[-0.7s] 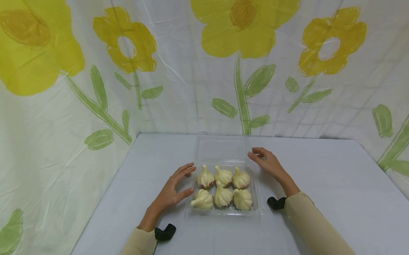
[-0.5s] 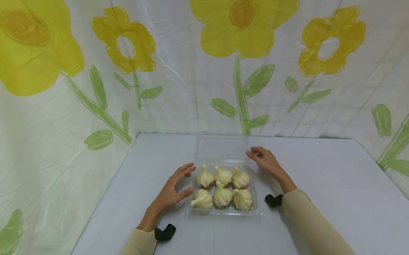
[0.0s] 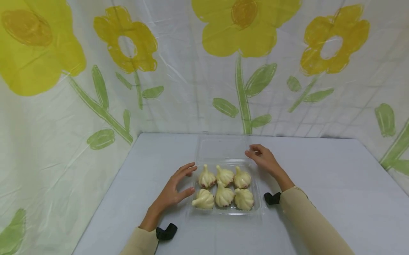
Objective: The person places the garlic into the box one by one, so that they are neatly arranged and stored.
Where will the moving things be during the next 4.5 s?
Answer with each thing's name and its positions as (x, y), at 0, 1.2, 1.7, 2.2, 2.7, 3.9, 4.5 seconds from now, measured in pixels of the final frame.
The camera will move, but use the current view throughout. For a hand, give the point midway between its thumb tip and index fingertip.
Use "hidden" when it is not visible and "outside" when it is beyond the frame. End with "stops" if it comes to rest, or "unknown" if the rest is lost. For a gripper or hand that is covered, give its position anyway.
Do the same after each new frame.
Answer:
left hand: (193, 178) (193, 178) (193, 179) (193, 178) (193, 178) (187, 171) (194, 179)
right hand: (245, 149) (249, 142) (252, 147) (256, 155) (259, 164) (258, 177) (254, 181)

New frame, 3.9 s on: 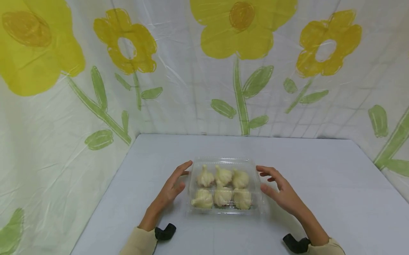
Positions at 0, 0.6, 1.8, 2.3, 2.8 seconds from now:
clear plastic clamshell box of garlic: (223, 186) (224, 182) (224, 161) (224, 158) hidden
left hand: (186, 172) (193, 179) (193, 167) (194, 169) unknown
right hand: (256, 176) (252, 180) (252, 168) (251, 171) unknown

